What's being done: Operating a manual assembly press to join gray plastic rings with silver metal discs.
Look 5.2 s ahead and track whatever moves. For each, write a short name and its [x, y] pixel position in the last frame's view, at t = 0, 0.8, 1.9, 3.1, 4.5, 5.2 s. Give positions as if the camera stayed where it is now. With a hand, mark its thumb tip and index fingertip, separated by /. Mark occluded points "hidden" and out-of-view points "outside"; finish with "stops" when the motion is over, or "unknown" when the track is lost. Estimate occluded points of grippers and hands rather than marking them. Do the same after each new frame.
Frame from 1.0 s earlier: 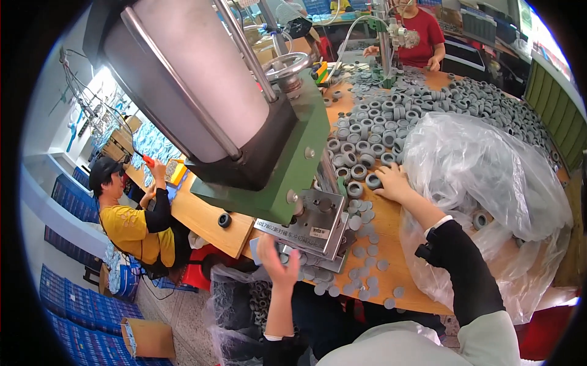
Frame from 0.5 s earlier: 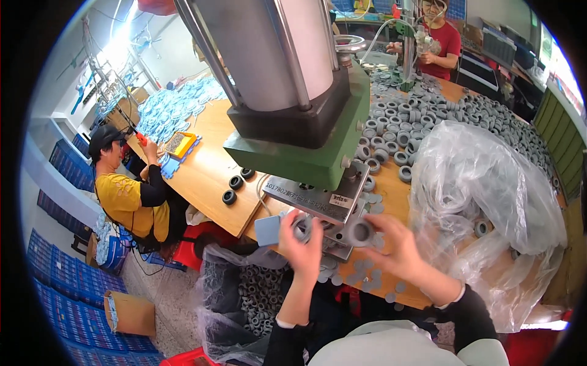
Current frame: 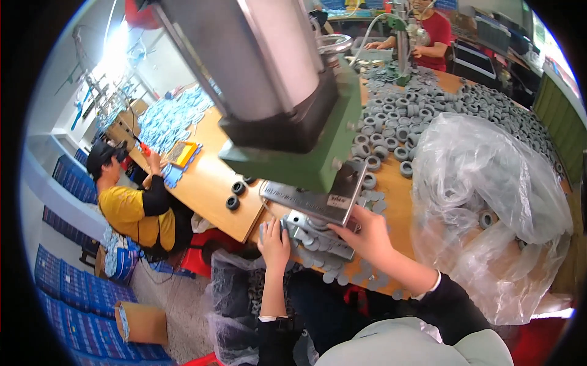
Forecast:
gray plastic ring: [406, 169] [406, 192] hidden hidden hidden hidden
gray plastic ring: [369, 181] [369, 181] [371, 179] [347, 206] hidden [315, 217]
left hand: [283, 233]/[274, 221] [334, 209]/[314, 199] [300, 241]/[283, 224] [282, 232]/[279, 223] [334, 202]/[332, 206] [326, 217]/[309, 207]
right hand: [343, 220]/[345, 210] [397, 206]/[406, 185] [373, 190]/[375, 181] [361, 219]/[366, 202] [374, 278]/[358, 284] [353, 320]/[350, 303]

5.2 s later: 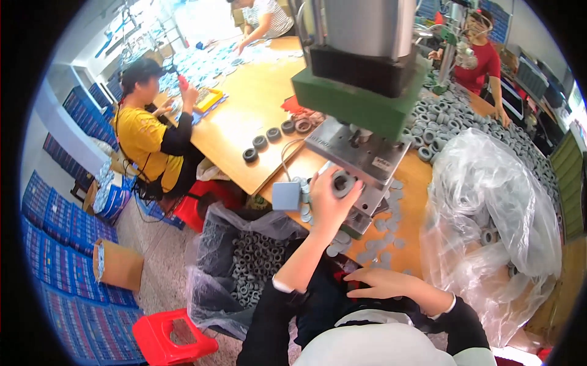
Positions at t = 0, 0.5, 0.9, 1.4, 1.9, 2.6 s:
gray plastic ring: [342, 184] [228, 243] hidden hidden hidden hidden
gray plastic ring: [489, 236] [487, 236] [476, 242] [347, 193] [354, 188] [363, 181]
left hand: [354, 187]/[340, 172] [245, 239]/[227, 228] [296, 200]/[294, 189] [294, 195]/[290, 187] [288, 197]/[283, 183] [341, 175]/[329, 162]
right hand: [351, 299]/[349, 282] [484, 243]/[489, 238] [465, 249]/[477, 239] [348, 202]/[358, 179] [444, 234]/[455, 221] [505, 278]/[512, 274]

